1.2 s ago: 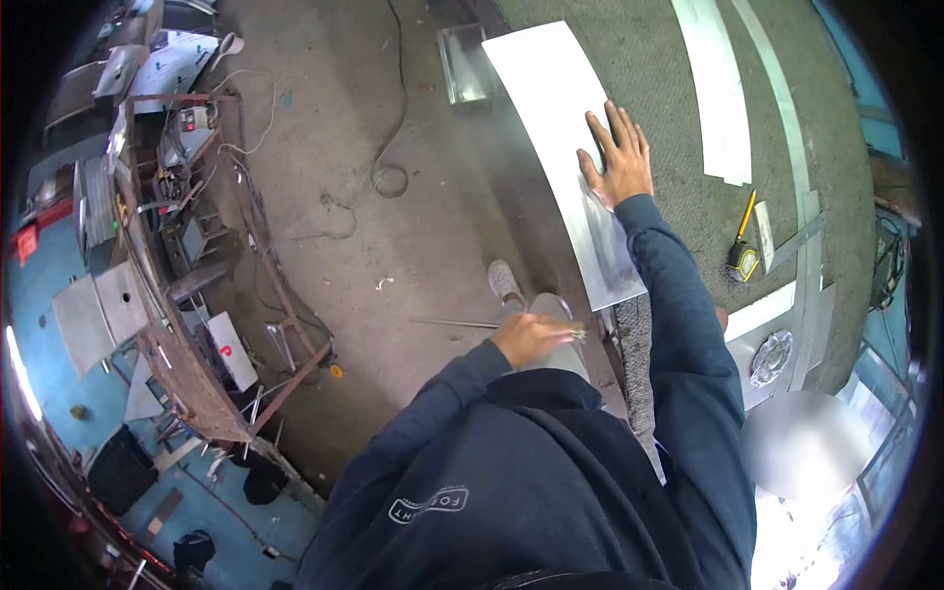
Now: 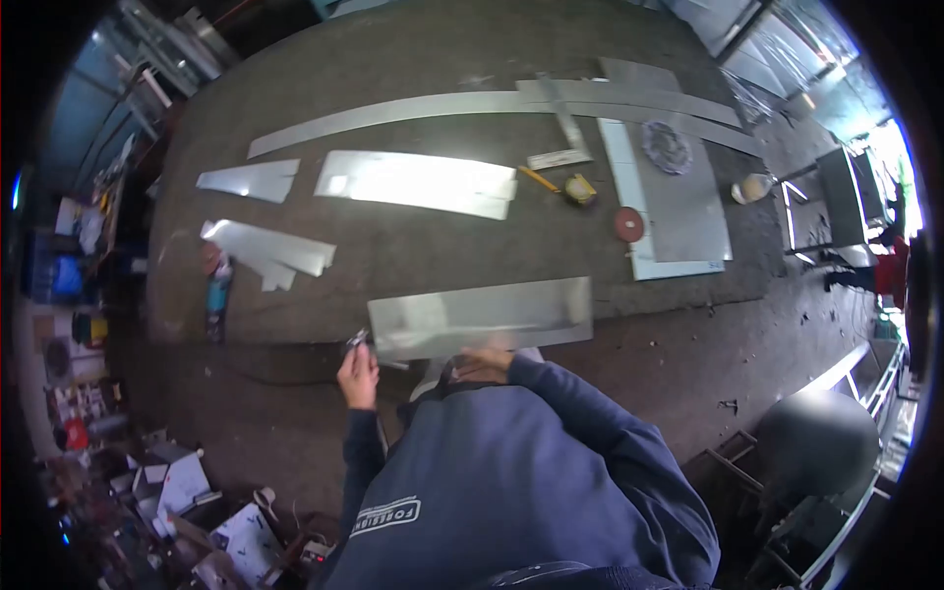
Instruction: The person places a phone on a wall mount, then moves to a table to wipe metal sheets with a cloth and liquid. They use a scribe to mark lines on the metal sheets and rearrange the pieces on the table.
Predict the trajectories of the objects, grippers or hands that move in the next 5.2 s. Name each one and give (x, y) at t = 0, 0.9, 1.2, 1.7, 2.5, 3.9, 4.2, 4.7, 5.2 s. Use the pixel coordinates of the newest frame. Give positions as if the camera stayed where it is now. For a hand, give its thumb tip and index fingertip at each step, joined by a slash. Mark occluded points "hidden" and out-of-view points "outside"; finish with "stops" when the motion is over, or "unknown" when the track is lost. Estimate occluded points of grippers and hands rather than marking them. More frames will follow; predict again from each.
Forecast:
rectangular metal sheet: (481, 317) (483, 292) (494, 287) (479, 298) stops
long metal scribe gauge: (358, 344) (379, 292) (364, 311) (372, 310) stops
left hand: (361, 343)/(367, 340) (378, 272)/(364, 250) (357, 332)/(358, 321) (441, 503)/(431, 485) (310, 217)/(296, 207) (293, 284)/(277, 268) (304, 267)/(288, 249) (329, 250)/(318, 230) (419, 186)/(412, 173)
right hand: (461, 345)/(459, 356) (456, 336)/(455, 332) (495, 303)/(490, 300) (512, 238)/(507, 232) (470, 198)/(473, 170) (482, 192)/(481, 171) (483, 191)/(484, 172) (490, 183)/(502, 167) (495, 182)/(505, 187)

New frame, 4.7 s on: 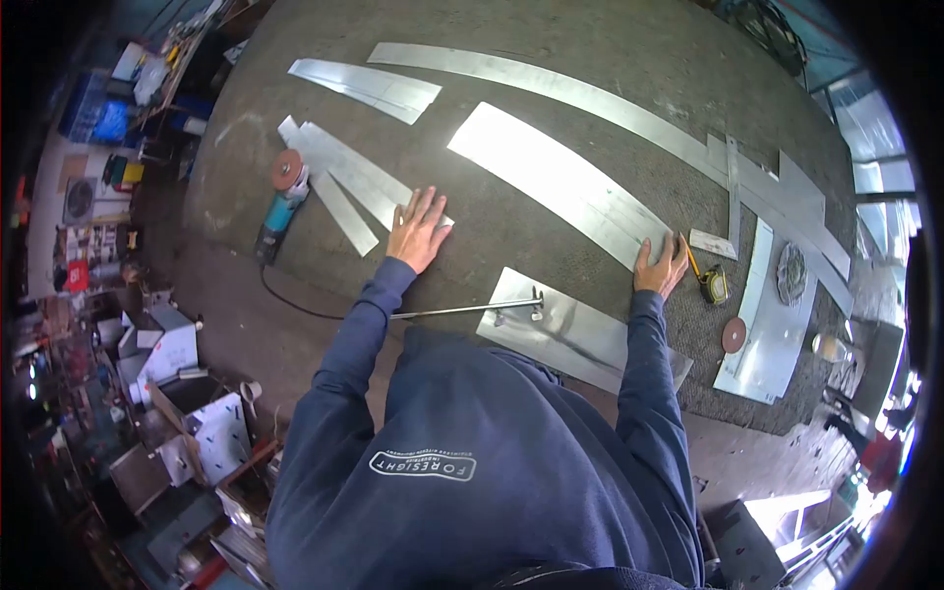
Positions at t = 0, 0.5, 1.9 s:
left hand: (448, 224)/(442, 194) (583, 207)/(580, 185) (502, 399)/(496, 379)
right hand: (649, 239)/(668, 228) (655, 240)/(660, 250) (622, 398)/(647, 382)

